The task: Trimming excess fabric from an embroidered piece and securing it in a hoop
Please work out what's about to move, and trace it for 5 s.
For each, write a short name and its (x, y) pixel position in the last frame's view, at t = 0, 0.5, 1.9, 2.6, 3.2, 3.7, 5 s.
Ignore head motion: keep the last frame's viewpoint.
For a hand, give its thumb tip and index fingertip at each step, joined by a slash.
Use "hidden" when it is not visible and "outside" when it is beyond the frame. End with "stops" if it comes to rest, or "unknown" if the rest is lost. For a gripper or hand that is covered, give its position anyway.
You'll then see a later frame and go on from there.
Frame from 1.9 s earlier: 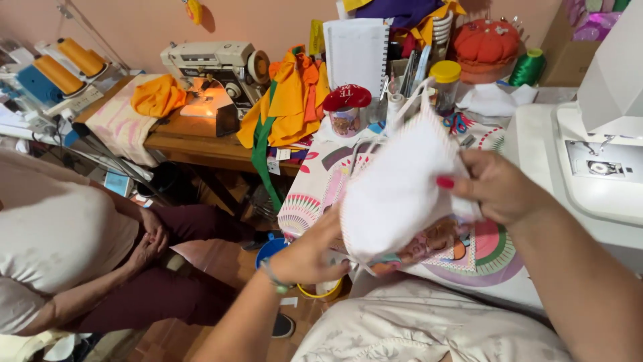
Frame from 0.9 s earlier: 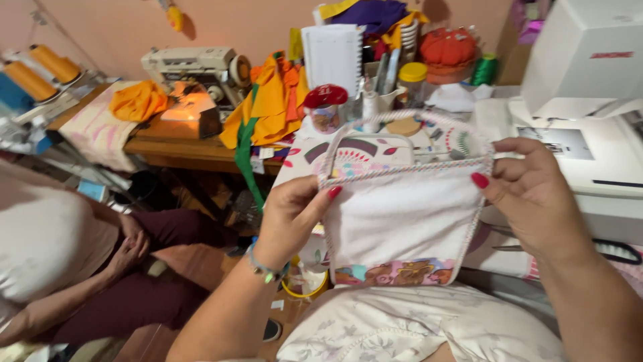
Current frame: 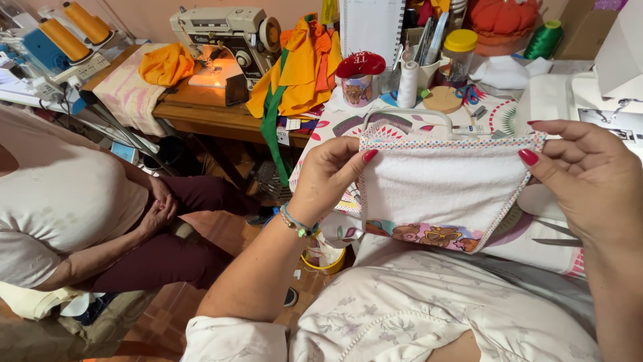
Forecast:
white towel with capybara border: (442, 196) (424, 214) (413, 272) (413, 197) (409, 209) (415, 213) (429, 188)
left hand: (371, 153)/(369, 161) (407, 171)/(408, 169) (359, 232)/(358, 230) (339, 189)/(330, 184) (364, 159)/(354, 151) (384, 170)/(395, 150) (390, 141)/(381, 154)
right hand: (526, 155)/(538, 125) (441, 192)/(447, 175) (461, 265)/(455, 243) (489, 227)/(469, 214) (452, 176)/(456, 158) (445, 182)/(450, 154) (474, 157)/(473, 153)

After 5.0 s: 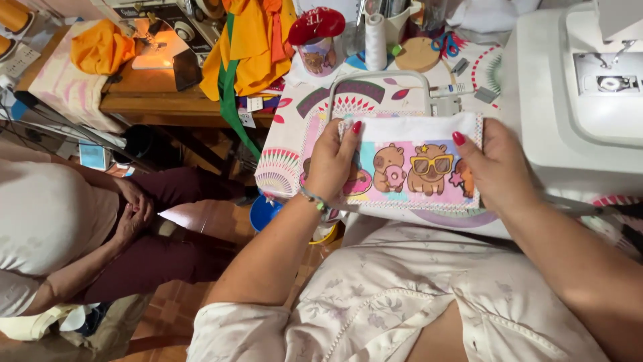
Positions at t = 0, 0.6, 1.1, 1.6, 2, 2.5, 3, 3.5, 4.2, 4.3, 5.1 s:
white towel with capybara border: (412, 161) (411, 168) (413, 178) (605, 133) (585, 130) (585, 130) (585, 130) (585, 130) (585, 130) (585, 130) (596, 127)
outer embroidery hoop with bracket: (382, 103) (382, 103) (382, 103) (382, 103) (382, 103) (385, 137) (380, 126) (377, 143) (389, 134) stops
inner embroidery hoop ring: (380, 103) (380, 103) (380, 103) (380, 103) (380, 103) (382, 137) (377, 126) (375, 142) (387, 133) stops
left hand: (357, 127)/(349, 142) (361, 131)/(342, 150) (359, 132)/(360, 138) (539, 89)/(533, 69) (421, 158)/(432, 134) (324, 157)/(316, 156) (331, 130)/(316, 121) (326, 144)/(320, 134) (421, 141)/(419, 119) (492, 124)/(488, 103) (584, 96)/(549, 67)
right hand: (454, 135)/(454, 128) (485, 132)/(485, 153) (475, 137)/(469, 145) outside outside/(641, 204) (567, 249)/(550, 235) (457, 239)/(434, 221) (522, 217)/(520, 204) outside outside (514, 250)/(503, 244)

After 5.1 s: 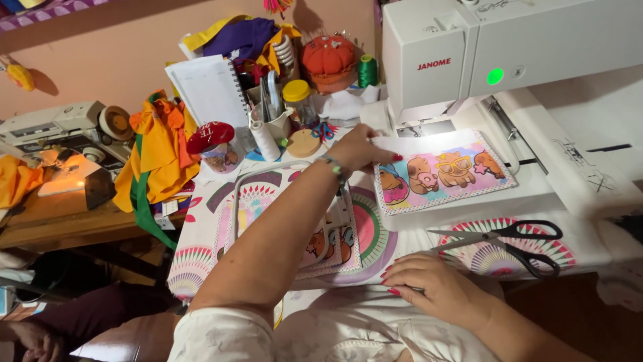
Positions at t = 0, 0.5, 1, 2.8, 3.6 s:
white towel with capybara border: (442, 171) (389, 170) (110, 317) (253, 234) (253, 234)
outer embroidery hoop with bracket: (281, 211) (281, 211) (281, 211) (385, 249) (325, 252)
inner embroidery hoop ring: (279, 211) (279, 211) (279, 211) (380, 254) hidden
left hand: (399, 159)/(378, 141) (336, 169)/(331, 155) (68, 333)/(46, 324) (232, 240)/(289, 225) (260, 246)/(268, 224)
right hand: (392, 288)/(384, 285) (390, 284)/(382, 281) (325, 277)/(319, 266) (484, 309)/(465, 295) (461, 214)/(453, 177)

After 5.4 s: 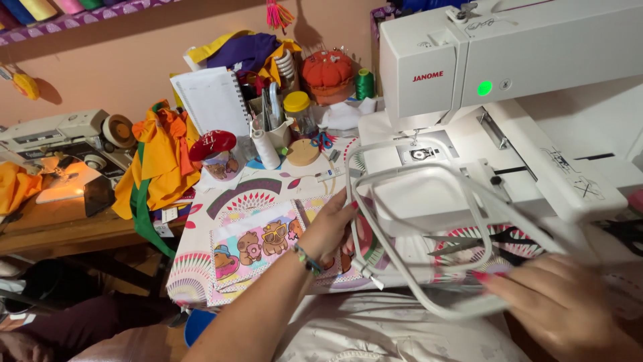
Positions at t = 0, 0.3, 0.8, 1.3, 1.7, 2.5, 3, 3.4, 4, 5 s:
white towel with capybara border: (258, 244) (258, 244) (258, 244) (258, 244) (258, 244) (258, 244) (258, 244) (258, 244) (246, 235) (176, 241)
outer embroidery hoop with bracket: (422, 211) (415, 215) (424, 212) (430, 217) (433, 215) (425, 155) (426, 150) (414, 151) stops
inner embroidery hoop ring: (457, 241) (420, 210) (424, 210) (430, 215) (433, 213) (425, 155) (426, 150) (414, 151) stops
left hand: (361, 205)/(369, 194) (358, 208)/(370, 196) (359, 204)/(370, 206) (370, 213)/(377, 220) (387, 269)/(384, 255) (391, 199)/(367, 175) (380, 175)/(365, 159) (336, 179)/(323, 149) (213, 243)/(198, 239) (170, 270)/(167, 280)
right hand: (511, 292)/(488, 282) (438, 261)/(426, 253) (418, 290)/(411, 260) (430, 294)/(421, 266) (427, 299)/(431, 279) (447, 213)/(437, 196) (442, 196)/(437, 186) (435, 217)/(424, 210) (302, 213)/(298, 196) (295, 192)/(292, 178)

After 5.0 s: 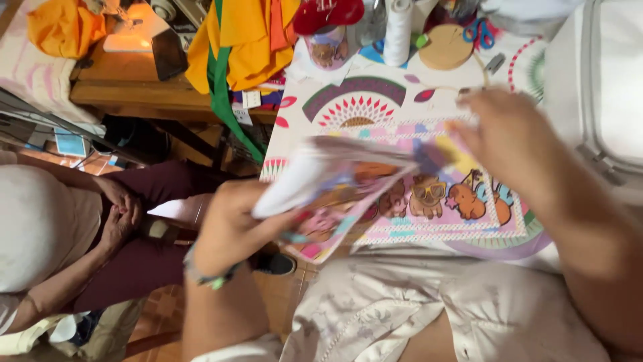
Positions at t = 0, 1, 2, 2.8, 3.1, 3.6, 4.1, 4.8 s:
white towel with capybara border: (332, 193) (196, 259) (335, 236) (411, 149) (403, 125) hidden hidden hidden
pink capybara-print fabric pieces: (432, 189) (404, 188) (417, 214) (410, 203) (394, 175) (394, 146) (400, 164) (424, 200)
left hand: (300, 214)/(292, 222) (173, 259)/(182, 223) (318, 184)/(341, 158) (385, 143)/(423, 94) (373, 150)/(395, 138) (357, 151)/(333, 103) (353, 159)/(334, 112) (344, 32)/outside
right hand: (458, 125)/(458, 101) (452, 168)/(465, 124) (403, 275)/(387, 257) (413, 267)/(388, 245) (422, 171)/(405, 172) (386, 120)/(382, 99) (385, 147)/(396, 120) (431, 183)/(434, 168)

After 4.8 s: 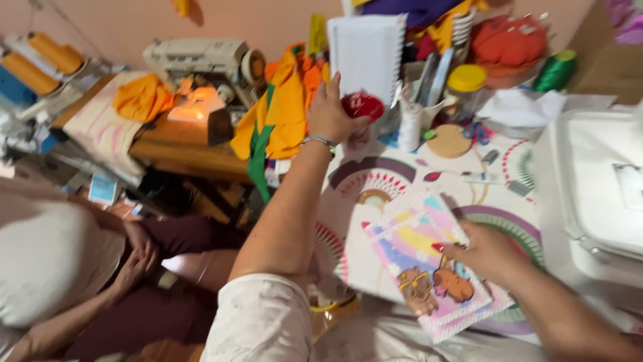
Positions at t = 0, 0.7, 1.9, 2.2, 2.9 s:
pink capybara-print fabric pieces: (434, 266) (436, 270) outside outside outside
capybara-print mug: (359, 131) (359, 131) outside outside hidden
red lid with white lettering: (363, 106) (405, 162) outside hidden hidden
left hand: (369, 124)/(336, 74) (399, 179)/(391, 131) outside unknown
right hand: (440, 249)/(442, 237) (439, 254)/(437, 239) outside unknown

